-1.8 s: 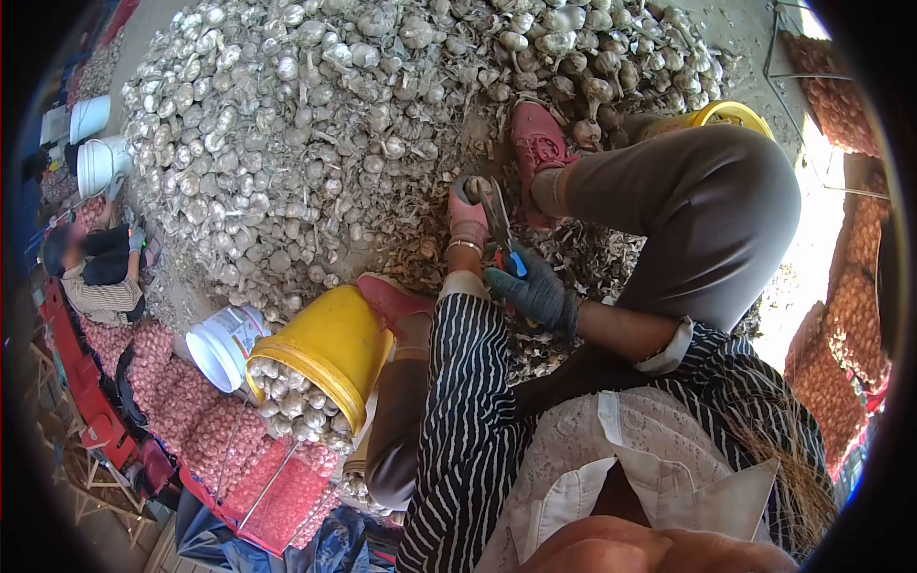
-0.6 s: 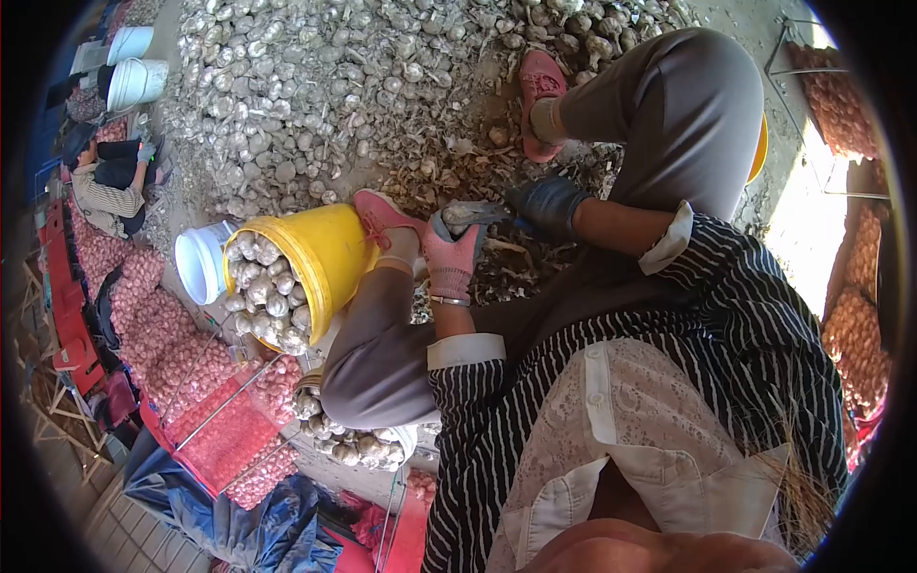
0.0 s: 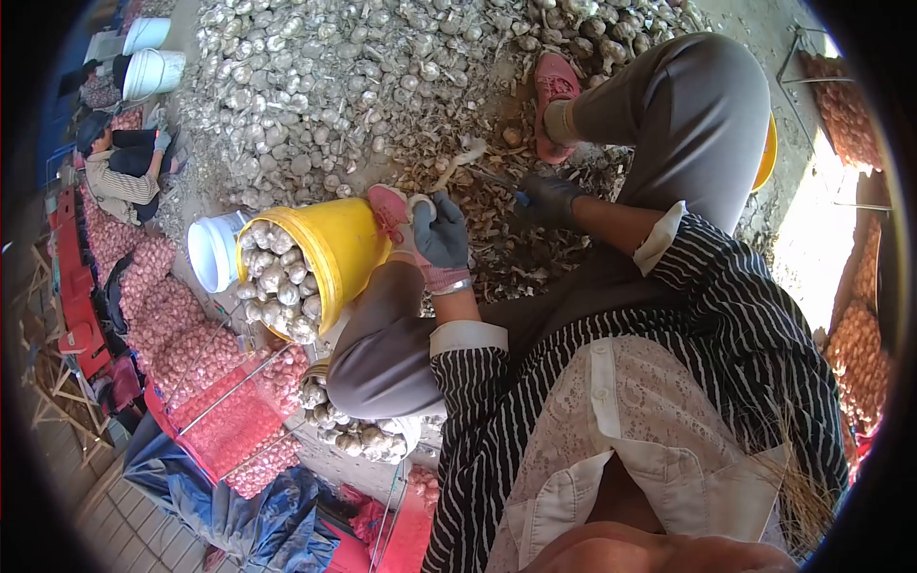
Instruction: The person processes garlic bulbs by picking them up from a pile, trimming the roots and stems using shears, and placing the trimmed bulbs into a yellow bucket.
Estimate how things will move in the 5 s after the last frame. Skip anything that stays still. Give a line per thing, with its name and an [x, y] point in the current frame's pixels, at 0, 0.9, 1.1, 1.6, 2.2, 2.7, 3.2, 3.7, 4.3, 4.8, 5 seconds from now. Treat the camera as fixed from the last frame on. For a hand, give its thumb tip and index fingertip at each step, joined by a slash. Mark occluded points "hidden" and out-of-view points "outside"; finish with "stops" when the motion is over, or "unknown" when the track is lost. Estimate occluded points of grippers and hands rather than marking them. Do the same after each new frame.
blue and red handled shears: [507, 186] [525, 196] [535, 170] [518, 160] [496, 187] [502, 205] [496, 201] [513, 168] [515, 157] [504, 160] [509, 164]
garlic bulb: hidden hidden hidden [477, 134] [447, 180] [420, 206] [436, 207] [417, 212] hidden hidden hidden
left hand: [423, 208]/[423, 199] [363, 205]/[367, 182] [471, 137]/[464, 129] [482, 133]/[480, 132] [434, 191]/[452, 171] [427, 218]/[420, 200] [455, 210]/[409, 196] [410, 215]/[414, 206] [394, 178]/[404, 175] [380, 141]/[371, 157] [383, 138]/[378, 149]
right hand: [520, 217]/[526, 199] [504, 204]/[508, 220] [511, 179]/[513, 191] [497, 175]/[502, 177] [513, 200]/[509, 172] [519, 221]/[518, 202] [518, 209]/[518, 190] [504, 192]/[511, 197] [496, 174]/[502, 184] [492, 176]/[501, 184] [493, 181]/[503, 188]

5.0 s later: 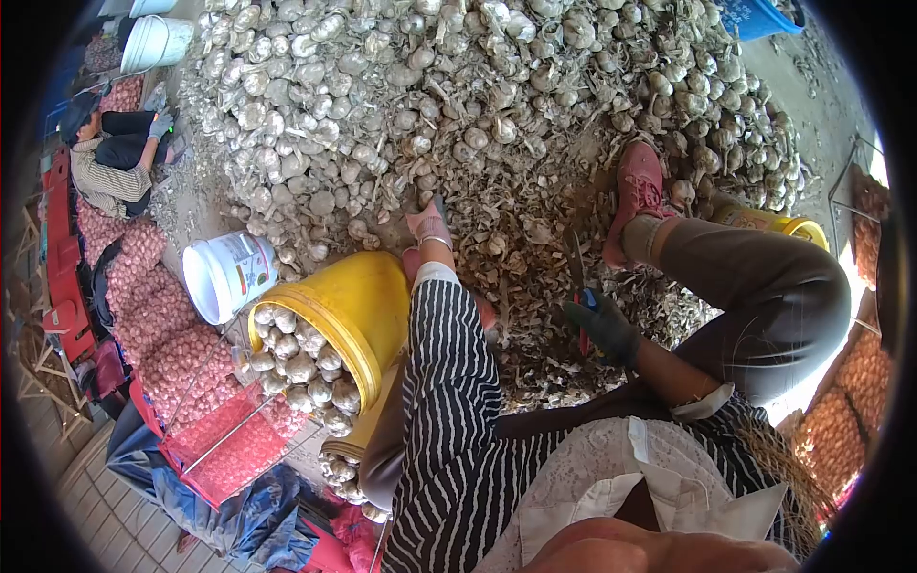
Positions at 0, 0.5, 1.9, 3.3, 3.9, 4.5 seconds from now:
blue and red handled shears: [585, 286] [574, 306] [586, 282] [589, 289] [584, 276] [576, 293]
garlic bulb: [427, 199] [537, 282] hidden hidden hidden hidden
garlic bulb: hidden hidden hidden hidden [416, 143] [441, 219]
left hand: [428, 191]/[418, 198] [525, 278]/[550, 275] [421, 198]/[424, 200] [263, 369]/[246, 367] [416, 152]/[399, 141] [451, 229]/[426, 207]
right hand: [567, 306]/[571, 308] [581, 328]/[589, 296] [571, 302]/[575, 303] [573, 307]/[573, 306] [569, 298]/[572, 304] [565, 321]/[573, 293]

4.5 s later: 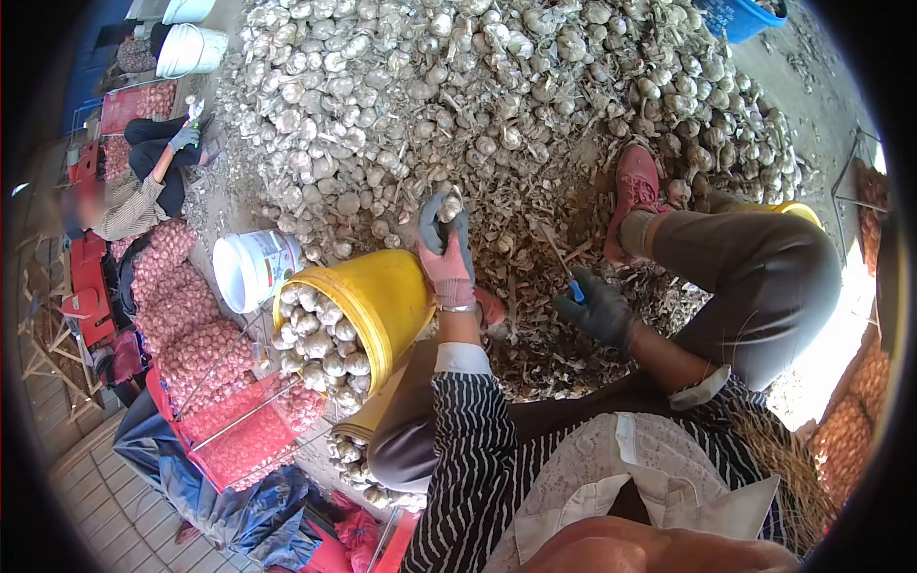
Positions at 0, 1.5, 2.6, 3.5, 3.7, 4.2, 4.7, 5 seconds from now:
blue and red handled shears: [570, 278] [582, 273] [570, 294] [572, 327] [569, 332] [580, 293] [584, 267] [579, 268]
garlic bulb: hidden hidden [465, 281] [523, 301] [517, 308] [306, 349] hidden hidden
left hand: [457, 216]/[437, 198] [405, 247]/[394, 233] [452, 287]/[473, 266] [522, 319]/[510, 303] [519, 313]/[511, 298] [319, 347]/[292, 347] [479, 161]/[459, 147] [493, 154]/[466, 143]
right hand: [560, 302]/[568, 279] [566, 290]/[570, 299] [571, 319]/[576, 282] [575, 359]/[584, 331] [573, 359]/[582, 332] [564, 316]/[567, 313] [569, 287]/[571, 289] [567, 288]/[569, 289]

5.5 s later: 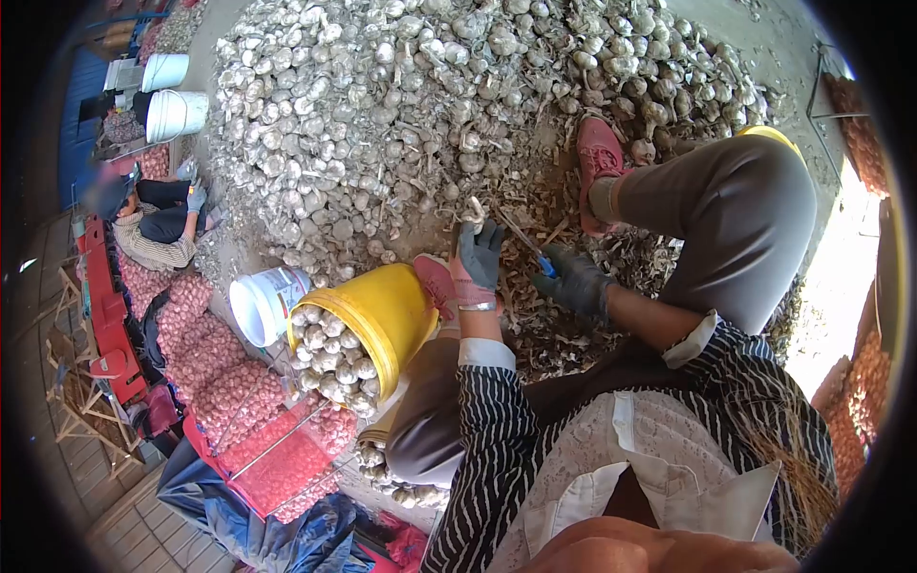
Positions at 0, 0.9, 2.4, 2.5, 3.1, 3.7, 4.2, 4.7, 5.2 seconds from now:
blue and red handled shears: [539, 255] [548, 276] [530, 270] [535, 276] [549, 297] [545, 311] [554, 262] [556, 254] [557, 249]
garlic bulb: [471, 219] [481, 329] hidden hidden hidden hidden hidden hidden hidden
garlic bulb: hidden hidden [478, 253] [487, 261] [500, 295] [511, 301] [429, 333] hidden hidden
garlic bulb: hidden hidden [472, 164] [472, 164] [472, 164] [472, 164] [472, 164] [472, 164] [471, 145]
left hand: [462, 227]/[463, 217] [487, 330]/[468, 311] [493, 258]/[462, 251] [505, 265]/[473, 255] [518, 300]/[475, 292] [531, 311]/[492, 294] [451, 337]/[406, 331] [358, 308]/[316, 313] [486, 162]/[451, 154]
right hand: [537, 281]/[542, 256] [541, 305]/[548, 299] [548, 288]/[547, 248] [551, 291]/[553, 257] [566, 318]/[570, 282] [551, 339]/[550, 321] [542, 289]/[549, 284] [538, 278]/[543, 272] [539, 269]/[545, 269]

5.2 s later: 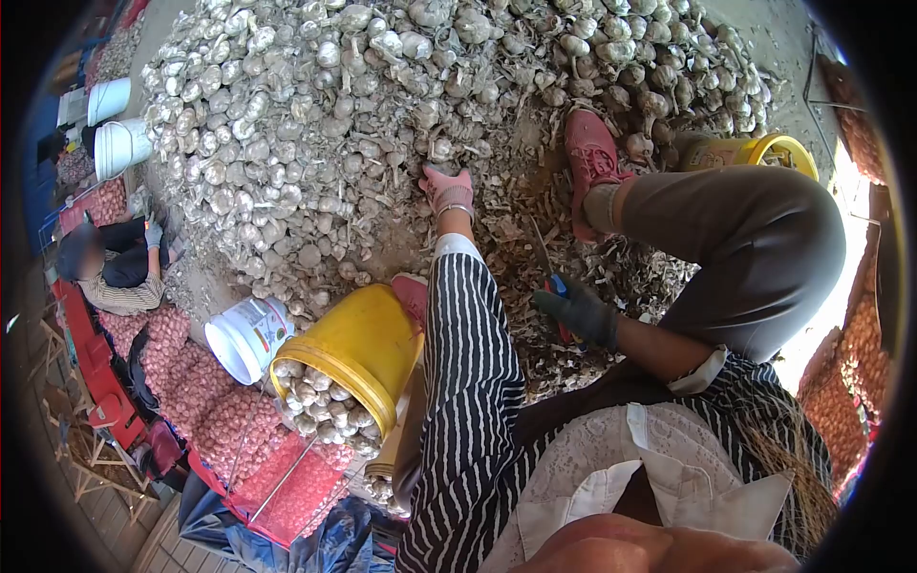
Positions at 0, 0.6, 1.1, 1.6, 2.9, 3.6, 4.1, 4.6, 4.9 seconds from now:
blue and red handled shears: [553, 275] [536, 306] [558, 353] [561, 353] [558, 356] [553, 335] [567, 286] [560, 310] [569, 321]
garlic bulb: [441, 150] [455, 282] [496, 352] [508, 355] [508, 379] [530, 341] [482, 363] [340, 466] hidden
left hand: [461, 170]/[419, 163] [473, 293]/[441, 275] [519, 361]/[479, 347] [536, 364]/[498, 348] [483, 396]/[492, 368] [531, 355]/[520, 328] [463, 375]/[485, 350] [347, 464]/[320, 461] [312, 422]/[290, 439]
right hand: [536, 300]/[541, 297] [551, 322]/[547, 277] [578, 357]/[561, 320] [577, 355]/[563, 327] [567, 385]/[558, 352] [554, 366]/[549, 335] [558, 318]/[565, 305] [553, 336]/[557, 325] [556, 315]/[551, 319]

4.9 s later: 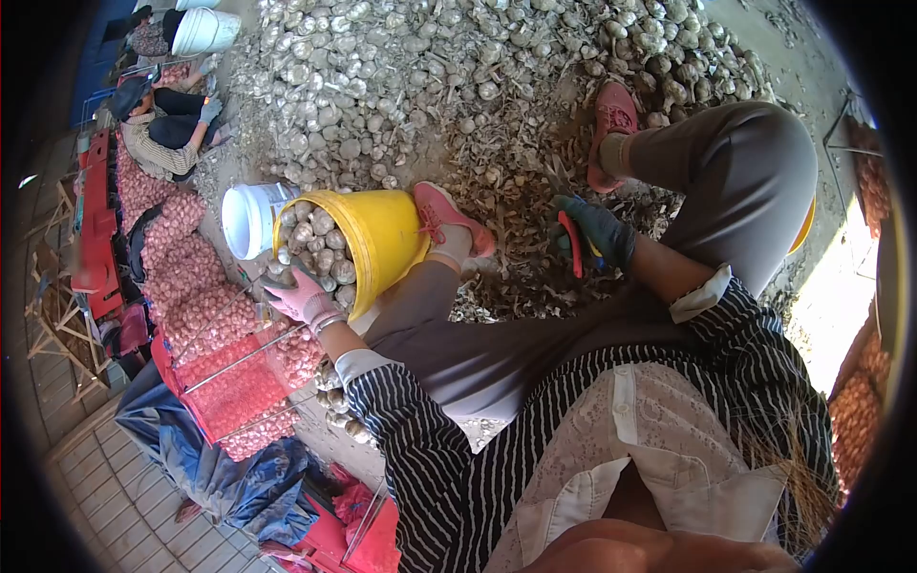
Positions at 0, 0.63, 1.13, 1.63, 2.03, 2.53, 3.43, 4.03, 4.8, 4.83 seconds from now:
blue and red handled shears: [569, 218] [578, 165] [584, 169] [571, 171] [544, 189] [551, 215] [565, 199] [577, 177] [568, 178] [567, 177]
garlic bulb: hidden hidden hidden [489, 125] [497, 167] [515, 209] [379, 249] hidden hidden hidden
left hand: [295, 262]/[265, 279] [515, 140]/[483, 133] [521, 187]/[515, 167] [489, 121]/[486, 123] [476, 169]/[497, 158] [507, 212]/[519, 201] [382, 253]/[375, 242] [457, 187]/[445, 173] [466, 140]/[445, 144] [469, 138]/[447, 142]
right hand: [558, 202]/[553, 217] [552, 179]/[554, 187] [566, 177]/[565, 183] [553, 181]/[556, 186] [548, 206]/[554, 181] [561, 235]/[562, 214] [546, 214]/[548, 215] [558, 183]/[558, 191] [551, 190]/[556, 193] [551, 189]/[556, 192]

